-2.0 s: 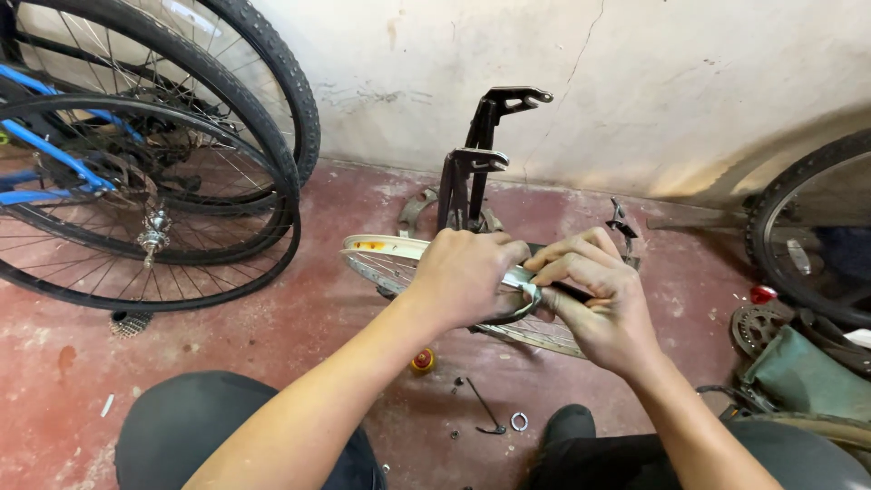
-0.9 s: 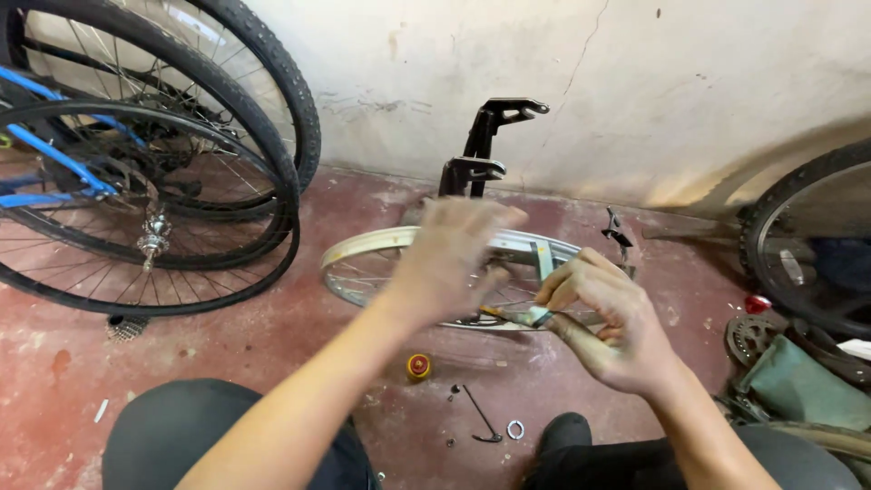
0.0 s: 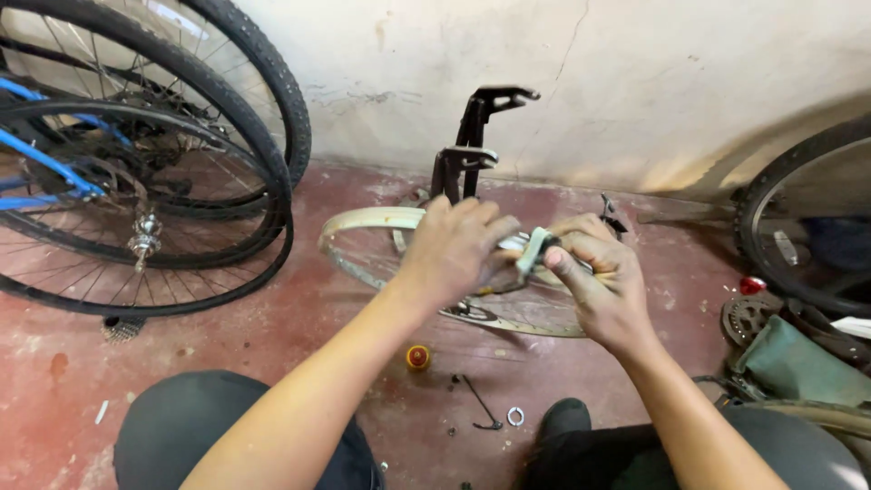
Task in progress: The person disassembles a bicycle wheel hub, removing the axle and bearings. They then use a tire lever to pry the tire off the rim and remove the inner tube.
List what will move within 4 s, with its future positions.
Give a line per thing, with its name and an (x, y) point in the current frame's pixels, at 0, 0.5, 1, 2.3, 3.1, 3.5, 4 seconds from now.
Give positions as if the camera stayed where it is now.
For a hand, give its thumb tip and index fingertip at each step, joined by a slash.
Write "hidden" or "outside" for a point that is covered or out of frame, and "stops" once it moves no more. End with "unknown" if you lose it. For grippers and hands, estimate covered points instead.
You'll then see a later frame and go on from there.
silver bicycle wheel without tire: (460, 272) (438, 262) (454, 271) (447, 261) (462, 277) (451, 266) (443, 263)
green-grey rubber rim strip: (532, 253) (552, 250) (541, 275) (562, 218) (540, 221) (559, 195) (542, 231)
black-handled prying tool: (547, 246) (600, 267) (582, 274) hidden hidden hidden hidden
left hand: (523, 258)/(510, 228) (465, 224)/(450, 190) (504, 259)/(489, 262) (508, 252)/(515, 216) (525, 270)/(515, 238) (469, 227)/(472, 210) (510, 249)/(511, 239)
right hand: (547, 255)/(541, 269) (575, 275)/(572, 288) (547, 285)/(544, 240) (584, 275)/(566, 246) (536, 246)/(530, 244) (635, 216)/(619, 235) (547, 285)/(532, 236)

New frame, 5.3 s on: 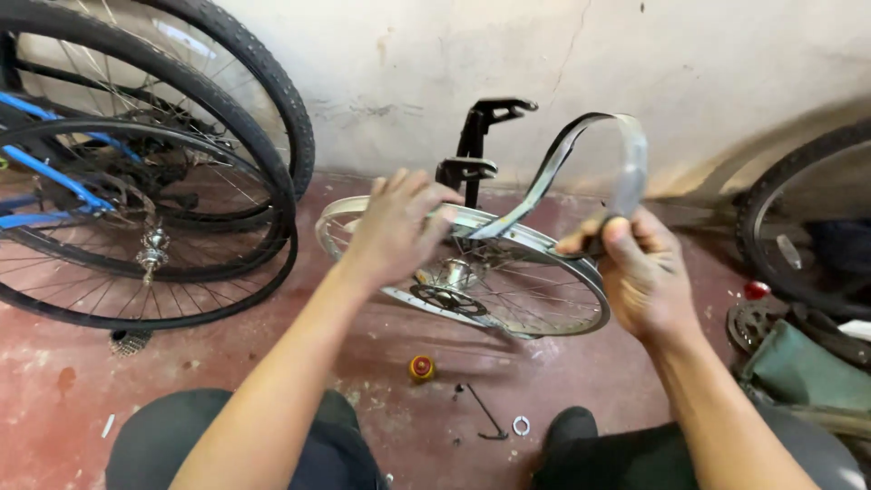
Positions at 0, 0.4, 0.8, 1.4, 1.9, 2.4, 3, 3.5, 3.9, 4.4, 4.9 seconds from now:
silver bicycle wheel without tire: (460, 268) (459, 267) (456, 263) (448, 273) (449, 275) (452, 264) (448, 285) (442, 267) (439, 265) (439, 265) (470, 262)
green-grey rubber rim strip: (592, 170) (539, 213) (591, 202) (546, 181) (485, 218) (575, 154) (479, 195) (618, 164) (525, 201) (548, 164) (707, 217)
black-handled prying tool: hidden hidden hidden hidden (557, 248) (542, 262) (525, 281) hidden hidden hidden hidden
left hand: (450, 212)/(457, 204) (510, 256)/(506, 225) (473, 227)/(466, 202) (523, 253)/(522, 220) (530, 254)/(483, 259) (453, 235)/(435, 221) (499, 266)/(489, 257) (433, 216)/(423, 232) (435, 211)/(414, 228) (496, 254)/(467, 228) (432, 224)/(401, 231)
right hand: (616, 221)/(591, 228) (555, 245)/(546, 222) (644, 204)/(637, 215) (601, 222)/(578, 227) (527, 255)/(525, 235) (637, 207)/(654, 204) (512, 263)/(514, 268) (745, 169)/(736, 194) (545, 248)/(540, 233) (571, 220)/(565, 221) (722, 170)/(713, 176)

